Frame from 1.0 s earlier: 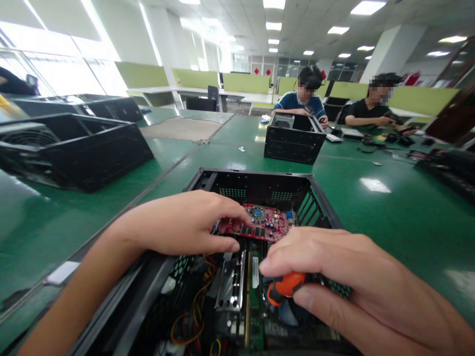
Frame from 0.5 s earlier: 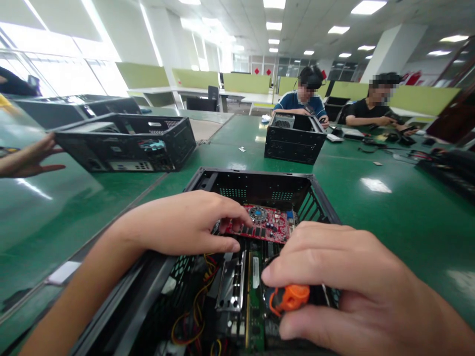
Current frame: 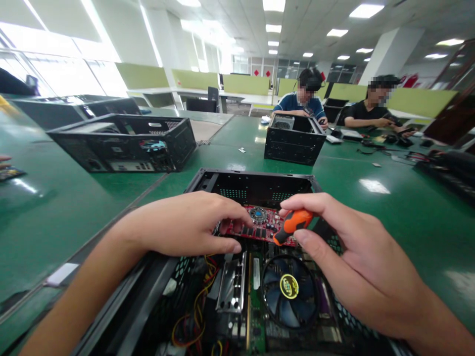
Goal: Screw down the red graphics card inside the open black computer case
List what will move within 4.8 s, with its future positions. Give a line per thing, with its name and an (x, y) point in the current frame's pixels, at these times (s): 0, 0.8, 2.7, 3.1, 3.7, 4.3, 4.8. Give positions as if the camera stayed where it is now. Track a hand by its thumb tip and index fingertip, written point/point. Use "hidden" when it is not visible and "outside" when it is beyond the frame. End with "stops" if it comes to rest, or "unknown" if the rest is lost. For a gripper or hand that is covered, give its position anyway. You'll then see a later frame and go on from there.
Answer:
orange and black screwdriver: (290, 228) (289, 229) hidden hidden (296, 230) (293, 239) (310, 273)

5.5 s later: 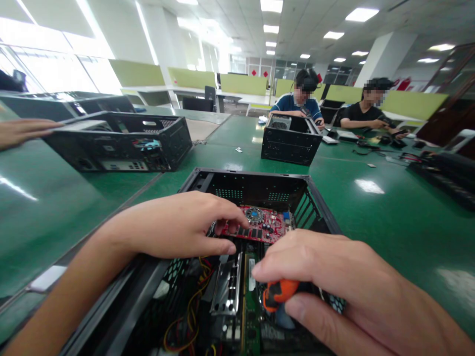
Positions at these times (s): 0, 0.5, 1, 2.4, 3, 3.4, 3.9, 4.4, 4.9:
orange and black screwdriver: (278, 295) (279, 303) (277, 280) (285, 227) (281, 231) (283, 286) (283, 298) (283, 231) (283, 233)
right hand: (296, 284)/(251, 294) (271, 301)/(255, 306) (294, 266)/(261, 266) (297, 220)/(285, 221) (297, 227)/(276, 229) (299, 272)/(264, 284) (272, 307)/(275, 307) (299, 226)/(267, 226) (299, 227)/(267, 228)

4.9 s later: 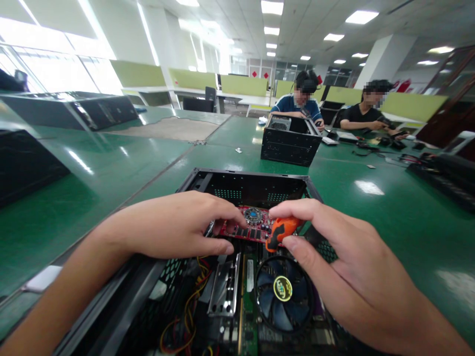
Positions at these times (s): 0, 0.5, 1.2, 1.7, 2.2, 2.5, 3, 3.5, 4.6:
orange and black screwdriver: (280, 233) (280, 234) (279, 236) (279, 241) (287, 274) (276, 287) (274, 294) (277, 283) (280, 238)
right hand: (296, 227)/(264, 228) (291, 229)/(268, 231) (284, 233)/(259, 233) (278, 240)/(260, 243) (288, 258)/(254, 259) (283, 267)/(245, 283) (283, 286)/(247, 295) (283, 270)/(244, 268) (274, 245)/(256, 210)

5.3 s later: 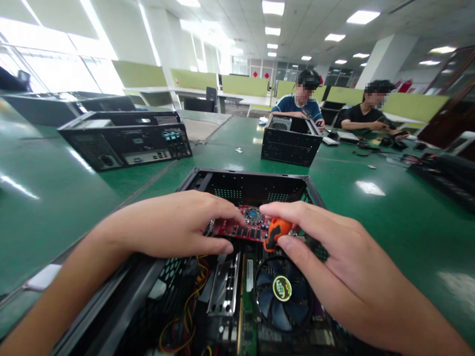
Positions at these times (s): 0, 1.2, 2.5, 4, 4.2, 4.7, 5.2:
orange and black screwdriver: (276, 233) (275, 296) (284, 228) (279, 229) (285, 259) (274, 296) (275, 297)
right hand: (287, 230)/(256, 223) (289, 289)/(250, 303) (298, 222)/(267, 216) (293, 225)/(260, 216) (298, 247)/(263, 252) (289, 282)/(239, 293) (297, 279)/(245, 291)

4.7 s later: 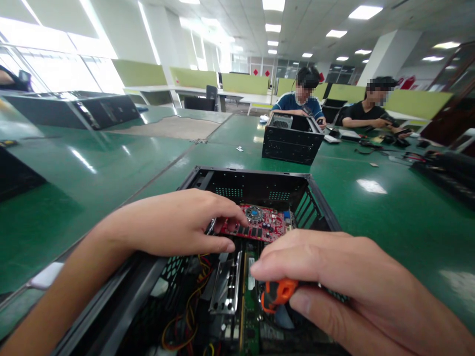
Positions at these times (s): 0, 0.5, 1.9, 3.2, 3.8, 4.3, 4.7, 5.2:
orange and black screwdriver: (277, 295) (277, 295) (351, 218) (331, 226) (332, 224) (295, 222) (288, 229) (288, 230)
right hand: (292, 280)/(241, 292) (300, 278)/(248, 290) (351, 222)/(336, 217) (339, 220)/(321, 223) (329, 222)/(313, 218) (301, 218)/(279, 215) (297, 226)/(273, 224) (293, 228)/(268, 225)

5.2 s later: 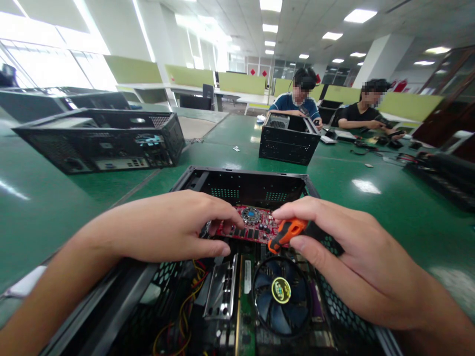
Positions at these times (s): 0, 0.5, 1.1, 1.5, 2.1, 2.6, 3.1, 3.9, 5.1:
orange and black screwdriver: (285, 234) (283, 234) (278, 298) (283, 303) (282, 296) (280, 295) (281, 294) (287, 229) (344, 217)
right hand: (290, 232)/(265, 229) (287, 240)/(258, 230) (274, 303)/(248, 304) (270, 304)/(249, 295) (261, 319)/(246, 291) (264, 316)/(248, 291) (263, 317)/(243, 298) (297, 221)/(274, 225) (341, 216)/(321, 198)

